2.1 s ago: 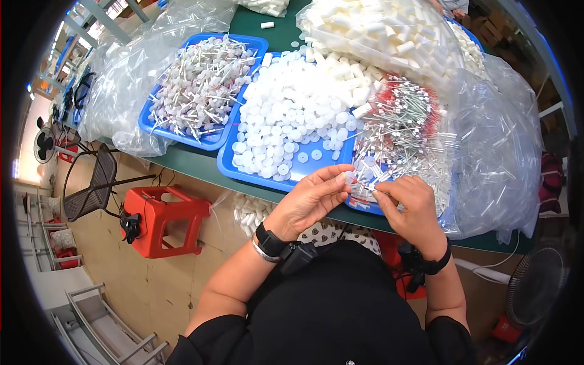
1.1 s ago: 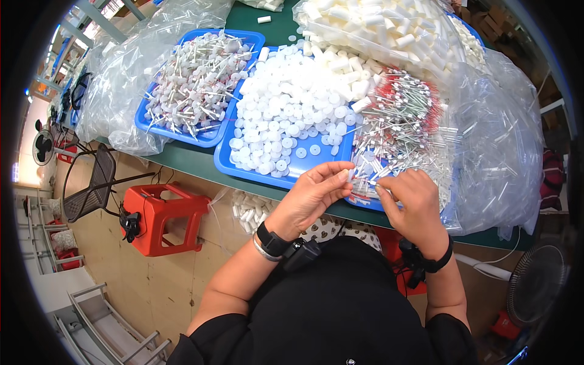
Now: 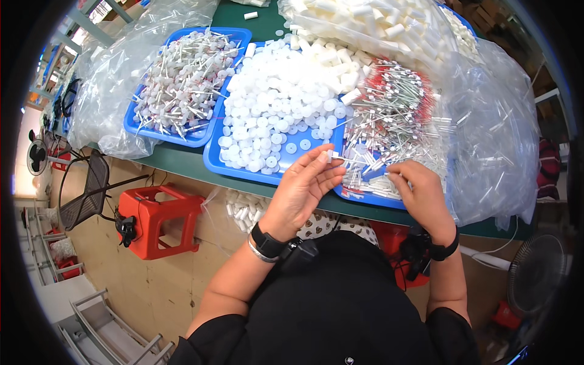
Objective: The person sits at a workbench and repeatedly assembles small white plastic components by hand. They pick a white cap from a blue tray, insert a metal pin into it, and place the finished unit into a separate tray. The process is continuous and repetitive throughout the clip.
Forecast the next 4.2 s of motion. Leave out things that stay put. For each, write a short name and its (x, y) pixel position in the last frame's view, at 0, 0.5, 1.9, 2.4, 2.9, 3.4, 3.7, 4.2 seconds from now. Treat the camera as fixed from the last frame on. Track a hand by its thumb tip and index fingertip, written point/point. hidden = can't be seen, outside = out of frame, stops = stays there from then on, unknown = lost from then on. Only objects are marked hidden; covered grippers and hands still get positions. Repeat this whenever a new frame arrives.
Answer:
metal pin with red tip: (347, 160) (354, 173) hidden hidden hidden hidden hidden hidden
white plastic cap: hidden (305, 145) (305, 145) (323, 154) (344, 166) stops
metal pin with red tip: hidden hidden hidden (371, 154) (365, 172) stops
left hand: (322, 155)/(332, 147) (334, 161)/(342, 154) (183, 75)/(167, 65) (305, 157)/(311, 143) (335, 167)/(350, 158) (338, 169)/(348, 159) (340, 171)/(349, 162) (340, 170)/(352, 165)
right hand: (393, 176)/(394, 170) (383, 185)/(387, 182) (374, 156)/(362, 146) (380, 163)/(379, 156) (378, 179)/(379, 176) (378, 181)/(378, 177) (378, 182)/(380, 179) (377, 183)/(380, 183)

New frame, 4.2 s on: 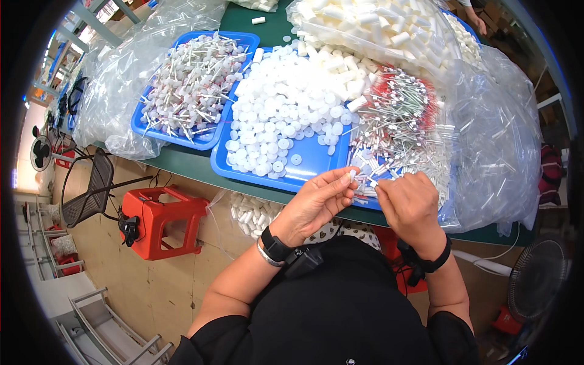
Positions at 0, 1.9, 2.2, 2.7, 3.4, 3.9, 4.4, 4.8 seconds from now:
white plastic cap: (352, 173) (362, 184) (340, 165) (349, 171) (365, 185) hidden hidden hidden
metal pin with red tip: (369, 180) (369, 185) (357, 174) (365, 181) (371, 189) hidden hidden hidden
left hand: (346, 175)/(357, 171) (357, 185)/(367, 181) (335, 167)/(344, 160) (342, 169)/(352, 165) (361, 188)/(368, 176) (165, 78)/(164, 74) (288, 172)/(293, 156) (289, 166)/(290, 158)
right hand: (381, 189)/(384, 189) (372, 189)/(373, 189) (392, 188)/(392, 182) (385, 190)/(388, 187) (378, 187)/(372, 188) (393, 176)/(396, 174) (393, 171)/(396, 169) (394, 171)/(398, 169)

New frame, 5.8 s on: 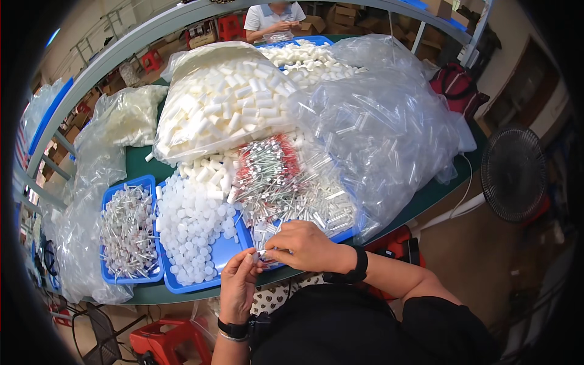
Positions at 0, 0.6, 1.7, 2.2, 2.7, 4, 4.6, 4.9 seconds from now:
white plastic cap: (255, 257) (261, 249) (268, 246) (246, 246) (236, 244) (240, 246) stops
metal pin with red tip: (263, 252) (274, 245) (273, 246) (261, 246) (252, 245) stops
left hand: (246, 257)/(250, 248) (247, 250)/(259, 239) (262, 248)/(272, 238) (238, 246)/(249, 238) (230, 246)/(241, 238) stops
right hand: (271, 252)/(272, 248) (286, 245)/(287, 242) (276, 248)/(278, 250) (299, 241)/(296, 236) (295, 235)/(295, 232) (283, 235)/(279, 230) (285, 235)/(284, 233) (277, 242)/(275, 238)

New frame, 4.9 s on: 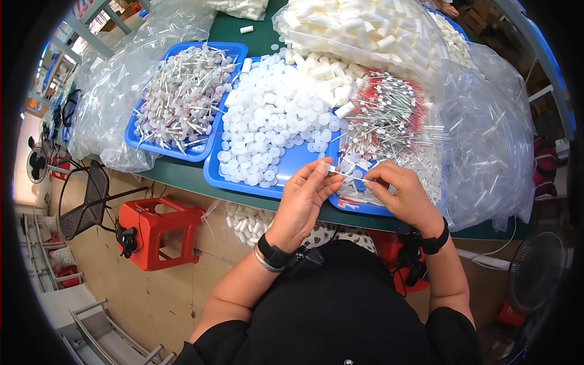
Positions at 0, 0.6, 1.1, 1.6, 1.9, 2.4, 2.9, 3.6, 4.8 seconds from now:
white plastic cap: (328, 167) (346, 181) hidden hidden hidden hidden hidden hidden hidden
metal pin with red tip: (346, 174) (354, 184) hidden hidden hidden hidden hidden hidden hidden
white plastic cap: hidden hidden hidden hidden hidden (334, 178) (337, 177) (341, 181) (346, 172)
metal pin with red tip: hidden hidden hidden hidden (373, 164) (364, 174) (357, 188) (359, 185) (360, 177)
left hand: (321, 165)/(331, 161) (343, 182)/(351, 174) (206, 100)/(217, 90) (280, 169)/(285, 154) (280, 161)/(282, 152) (323, 173)/(335, 170) (328, 171)/(340, 170) (334, 176)/(344, 173) (336, 171)/(345, 166)
right hand: (370, 186)/(371, 180) (362, 185)/(355, 184) (393, 172)/(392, 163) (386, 171)/(377, 166) (378, 171)/(379, 165) (369, 189)/(369, 177) (370, 192)/(373, 187) (372, 192)/(374, 188) (377, 178)/(372, 177)

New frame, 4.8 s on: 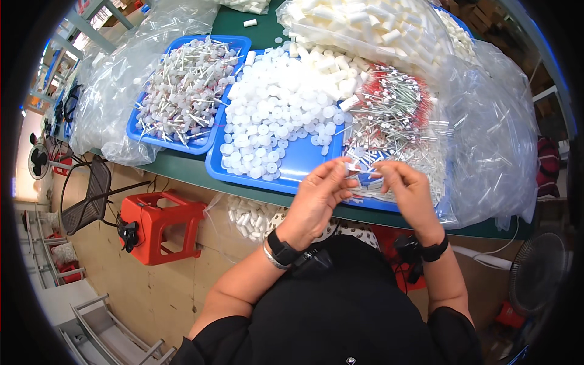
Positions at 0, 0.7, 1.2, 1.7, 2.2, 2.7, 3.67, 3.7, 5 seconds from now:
white plastic cap: (349, 166) (332, 163) (338, 165) (356, 174) hidden hidden hidden hidden hidden
metal pin with red tip: (364, 171) (349, 173) (357, 174) (366, 178) hidden hidden hidden hidden hidden
white plastic cap: hidden hidden hidden hidden hidden hidden (318, 166) (321, 167) (350, 172)
left hand: (339, 164)/(349, 160) (325, 159)/(334, 159) (331, 161)/(341, 159) (351, 175)/(359, 166) (196, 88)/(212, 79) (293, 163)/(296, 145) (311, 159)/(320, 156) (315, 160)/(324, 156) (342, 169)/(348, 159)
right hand: (381, 172)/(376, 171) (386, 192)/(386, 189) (381, 186)/(382, 180) (376, 180)/(370, 183) (390, 168)/(383, 161) (395, 170)/(390, 166) (382, 164)/(381, 155) (382, 165)/(381, 156) (398, 193)/(399, 190)

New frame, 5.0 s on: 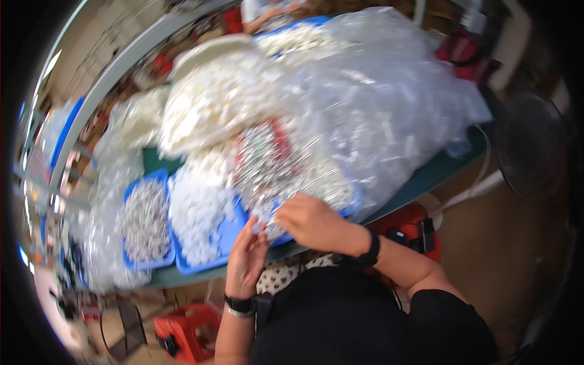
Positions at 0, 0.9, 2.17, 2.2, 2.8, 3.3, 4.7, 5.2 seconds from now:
white plastic cap: (258, 226) (260, 224) (268, 224) (268, 225) (247, 222) (249, 224) hidden hidden
metal pin with red tip: hidden (270, 222) (270, 223) (271, 223) (258, 220) (263, 224) hidden hidden
left hand: (247, 229)/(254, 218) (250, 225)/(260, 215) (258, 226)/(270, 218) (259, 227)/(271, 218) (238, 224)/(249, 216) (239, 226)/(250, 217) (139, 225)/(147, 217) (226, 245)/(226, 234)
right hand: (281, 223)/(283, 220) (278, 222)/(282, 221) (274, 226)/(276, 223) (274, 226)/(276, 223) (292, 217)/(291, 215) (289, 218)/(290, 218) (300, 196)/(297, 191) (304, 200)/(301, 200)

